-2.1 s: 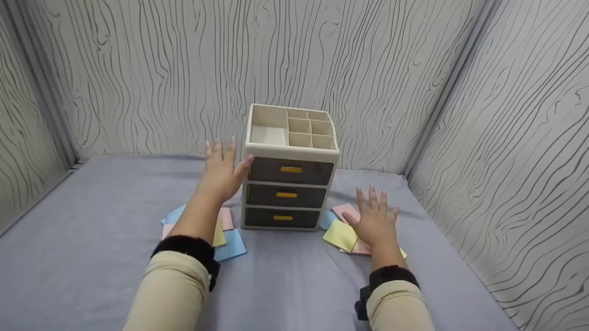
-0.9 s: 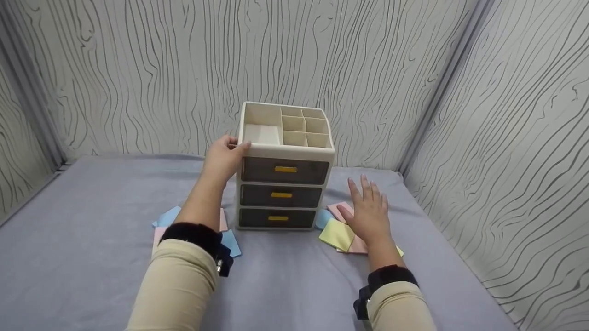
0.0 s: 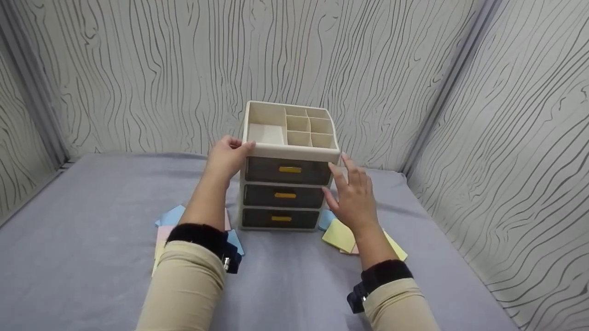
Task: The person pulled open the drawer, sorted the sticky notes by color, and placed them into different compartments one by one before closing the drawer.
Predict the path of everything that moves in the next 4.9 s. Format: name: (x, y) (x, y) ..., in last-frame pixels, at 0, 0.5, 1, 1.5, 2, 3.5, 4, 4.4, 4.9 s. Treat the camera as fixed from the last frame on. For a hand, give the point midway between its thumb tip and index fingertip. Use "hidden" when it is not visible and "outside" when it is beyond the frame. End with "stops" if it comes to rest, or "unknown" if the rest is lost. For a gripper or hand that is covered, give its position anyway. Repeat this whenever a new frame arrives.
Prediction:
translucent gray drawer with amber handle: (289, 171) (289, 171) (286, 171) (286, 173) (288, 180) (292, 198) stops
right hand: (334, 184) (307, 185) (303, 177) (305, 178) (305, 191) (308, 218) (367, 183) (360, 197) (350, 235)

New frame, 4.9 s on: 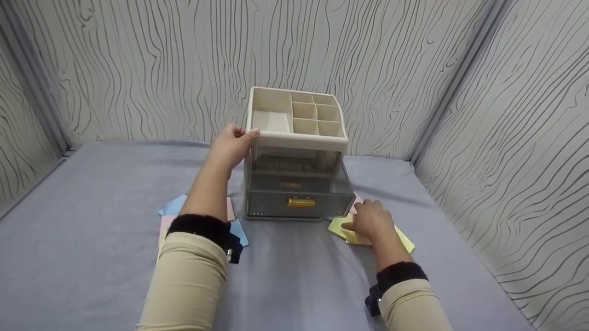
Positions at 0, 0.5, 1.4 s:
right hand: (356, 226) (354, 233) (359, 212)

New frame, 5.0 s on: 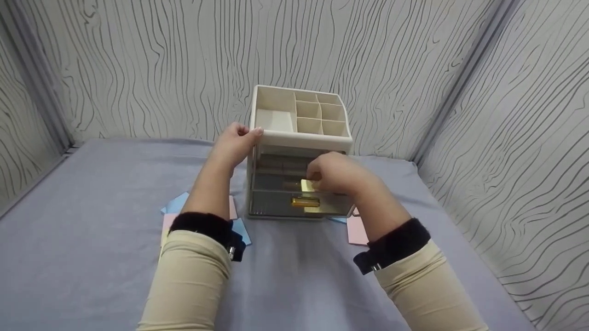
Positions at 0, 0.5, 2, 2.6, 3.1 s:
yellow sticky note pad: (392, 241) (392, 241) (396, 245) (397, 243) (404, 224)
right hand: (322, 191) (339, 171) (395, 237) (403, 234) (409, 216)

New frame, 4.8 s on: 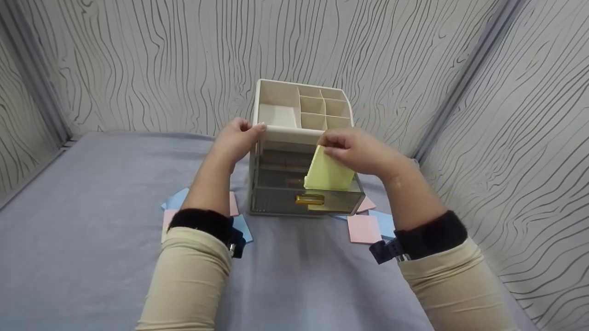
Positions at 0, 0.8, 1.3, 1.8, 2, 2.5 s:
yellow sticky note pad: (329, 169) (328, 183) (326, 189) stops
right hand: (329, 160) (324, 175) (323, 185) (324, 190) (325, 191) (330, 156)

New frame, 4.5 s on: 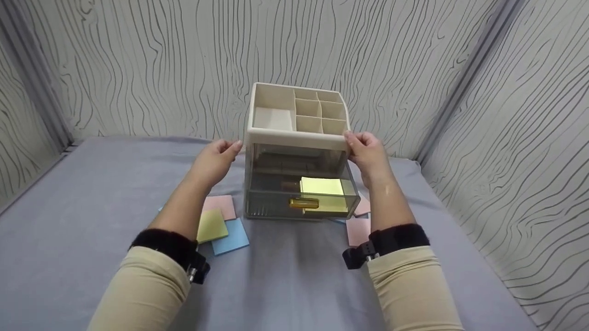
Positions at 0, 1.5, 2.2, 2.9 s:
yellow sticky note pad: (211, 226) (205, 229) (207, 194) (243, 148)
left hand: (249, 156) (217, 220) (213, 179) (249, 136)

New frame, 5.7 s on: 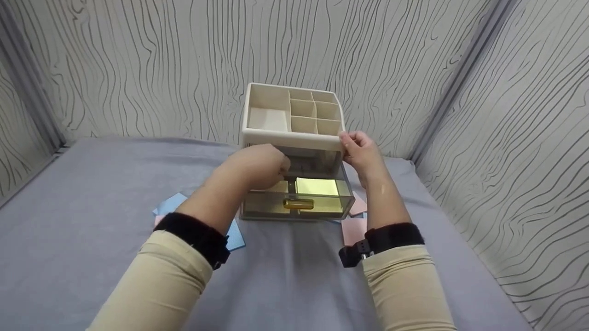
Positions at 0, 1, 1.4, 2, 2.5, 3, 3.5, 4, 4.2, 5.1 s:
yellow sticky note pad: hidden (172, 251) (172, 251) (172, 251) (170, 253) (170, 252) (172, 239) (185, 204) (191, 183) (258, 143)
left hand: (284, 184) (218, 209) (192, 247) (188, 257) (184, 252) (180, 246) (181, 231) (189, 199) (194, 179) (258, 139)

